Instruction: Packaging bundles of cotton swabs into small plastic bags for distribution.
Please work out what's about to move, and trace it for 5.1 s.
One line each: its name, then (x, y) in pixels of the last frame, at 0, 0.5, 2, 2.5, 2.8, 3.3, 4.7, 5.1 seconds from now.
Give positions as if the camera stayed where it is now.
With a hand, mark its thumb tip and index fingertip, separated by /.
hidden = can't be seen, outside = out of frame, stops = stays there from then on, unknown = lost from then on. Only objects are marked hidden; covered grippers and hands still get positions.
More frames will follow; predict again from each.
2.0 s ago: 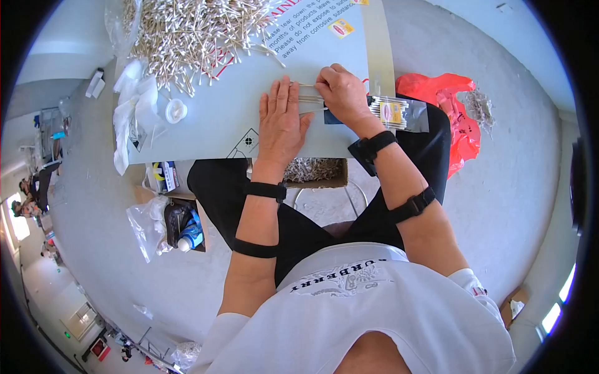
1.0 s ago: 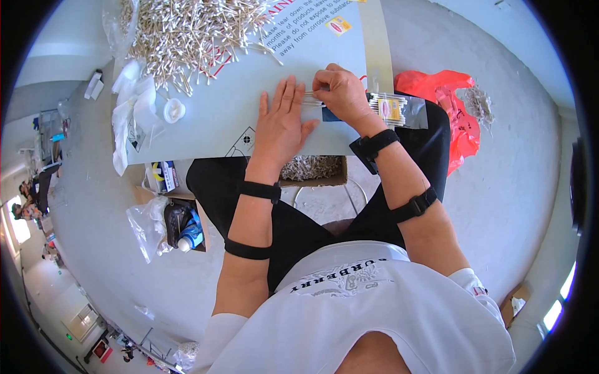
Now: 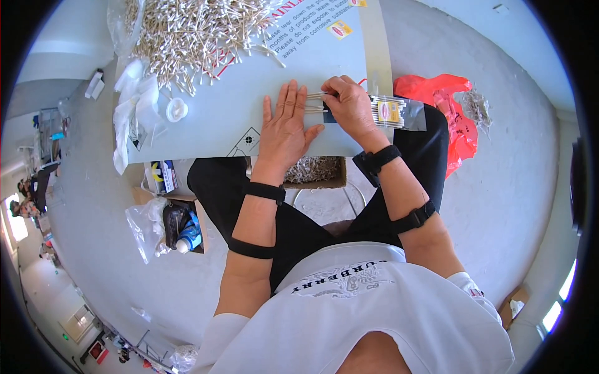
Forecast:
small bunch of cotton swabs: hidden hidden (264, 51) (292, 61) (296, 61) (303, 63) (310, 83) hidden
right hand: (327, 96)/(326, 88) (326, 101)/(324, 94) (269, 56)/(281, 47) (308, 59)/(312, 59) (311, 61)/(314, 61) (321, 59)/(322, 54) (320, 74)/(314, 66) (312, 74)/(314, 75)

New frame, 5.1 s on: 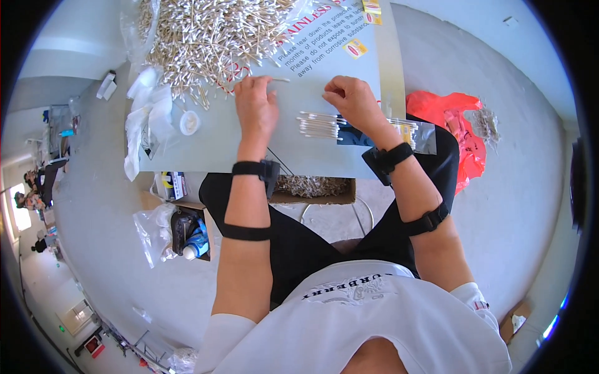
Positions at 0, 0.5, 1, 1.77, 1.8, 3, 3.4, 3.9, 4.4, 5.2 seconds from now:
bundle of cotton swabs: (319, 125) (319, 125) (319, 125) (320, 123) (321, 123) (336, 130) (334, 127) (343, 121) stops
left hand: (270, 94)/(270, 81) (271, 91)/(270, 80) (278, 88)/(275, 82) (307, 112)/(301, 95) (310, 112)/(300, 92) (344, 152)/(328, 113) (321, 112)/(304, 89) (342, 131)/(333, 99) (351, 150)/(339, 108) (349, 150)/(337, 109)
right hand: (327, 94)/(329, 94) (294, 74)/(293, 72) (297, 50)/(300, 47) (328, 106)/(324, 100) (328, 107)/(324, 101) (364, 116)/(357, 101) (354, 112)/(350, 97) (377, 107)/(371, 92) (360, 135)/(358, 130) (357, 135)/(357, 132)

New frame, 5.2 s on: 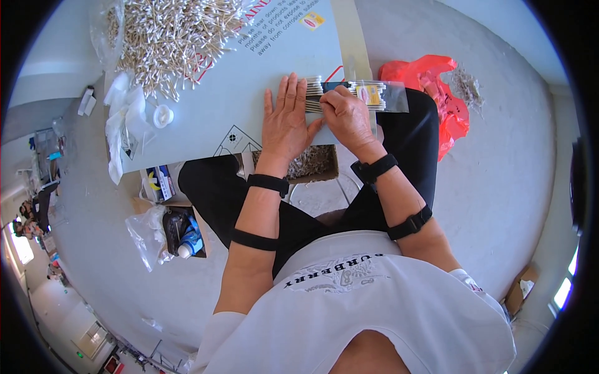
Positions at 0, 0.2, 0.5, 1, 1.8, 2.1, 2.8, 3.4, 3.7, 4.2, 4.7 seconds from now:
clear plastic swab bag with yellow label: (376, 96) (376, 96) (376, 96) (376, 96) (378, 99) (373, 98) (364, 96) stops
bundle of cotton swabs: (312, 95) (312, 95) (312, 95) (312, 98) (319, 95) (339, 93) (348, 95) (348, 95) (355, 94) hidden hidden
left hand: (320, 120)/(301, 80) (323, 120)/(302, 80) (324, 120)/(302, 80) (320, 120)/(302, 84) (329, 120)/(308, 83) (349, 115)/(325, 79) (353, 113)/(337, 79) (337, 81)/(323, 61) (346, 82)/(333, 63) (343, 82)/(335, 65) (348, 87)/(335, 66)
right hand: (326, 104)/(325, 101) (325, 99)/(324, 94) (325, 95)/(322, 85) (323, 111)/(325, 85) (351, 101)/(359, 71) unknown

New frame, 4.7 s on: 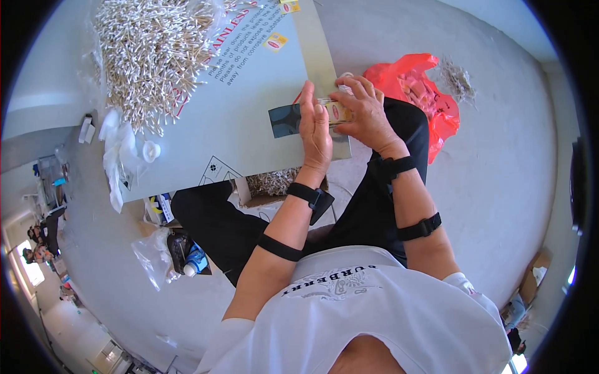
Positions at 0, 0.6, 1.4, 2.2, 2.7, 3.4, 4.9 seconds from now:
clear plastic swab bag with yellow label: (337, 111) (342, 111) (336, 111) (351, 108) stops
left hand: (312, 107)/(301, 85) (305, 104)/(301, 84) (321, 101)/(307, 87) (179, 114)/(162, 109) (190, 114)/(179, 108) (214, 114)/(213, 109) (343, 177)/(325, 150)
right hand: (342, 126)/(332, 97) (368, 94)/(362, 98) (349, 92)/(354, 109) (290, 102)/(292, 97) (227, 103)/(230, 97) (228, 221)/(226, 213) (299, 68)/(298, 64)

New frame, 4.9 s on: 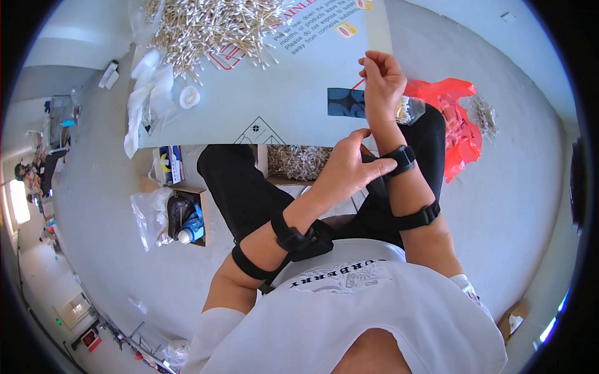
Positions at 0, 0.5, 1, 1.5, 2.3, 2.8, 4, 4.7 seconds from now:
small bunch of cotton swabs: hidden hidden (267, 50) (279, 57) (279, 57) (279, 57) (282, 56) (305, 82)
left hand: (388, 166)/(372, 139) (241, 62)/(240, 56) (252, 58)/(253, 35) (249, 26)/(245, 25) (263, 54)/(265, 55) (382, 128)/(370, 116) (270, 59)/(271, 49) (285, 88)/(287, 69)
right hand: (366, 59)/(365, 55) (284, 77)/(293, 71) (286, 58)/(286, 57) (247, 105)/(249, 120) (250, 141)/(258, 156) (361, 32)/(352, 38) (297, 66)/(299, 59) (325, 85)/(327, 80)

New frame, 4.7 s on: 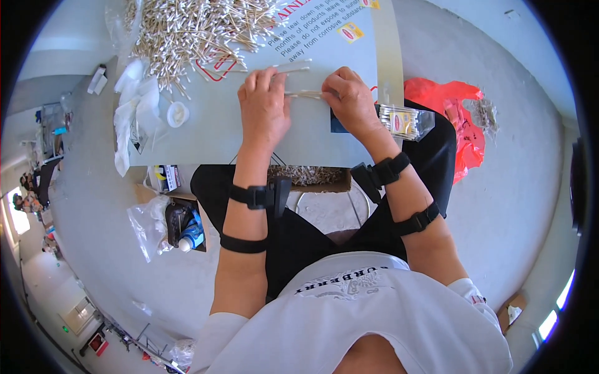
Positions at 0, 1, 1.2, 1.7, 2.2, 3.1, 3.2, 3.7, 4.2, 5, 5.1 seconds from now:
small bunch of cotton swabs: (304, 94) (294, 93) (292, 94) (297, 98) (305, 99) (312, 105) (312, 105) (315, 113) stops
pair of cotton swabs: (293, 66) (293, 66) (293, 66) (293, 66) (293, 66) (293, 66) (293, 66) (293, 66) (293, 66) (285, 77) (287, 76)
left hand: (282, 98)/(283, 78) (267, 109)/(266, 103) (263, 111)/(262, 106) (275, 111)/(274, 107) (292, 117)/(288, 96) (284, 91)/(276, 69) (285, 96)/(296, 79) (293, 120)/(300, 107) (225, 82)/(217, 69) (225, 75)/(227, 63) (231, 72)/(232, 63)
right hand: (326, 94)/(328, 90) (321, 85)/(321, 82) (324, 84)/(325, 82) (321, 93)/(320, 91) (326, 92)/(327, 90) (334, 74)/(325, 67) (330, 86)/(325, 78) (330, 111)/(329, 102) (309, 74)/(310, 57) (299, 71)/(296, 63) (301, 73)/(298, 67)

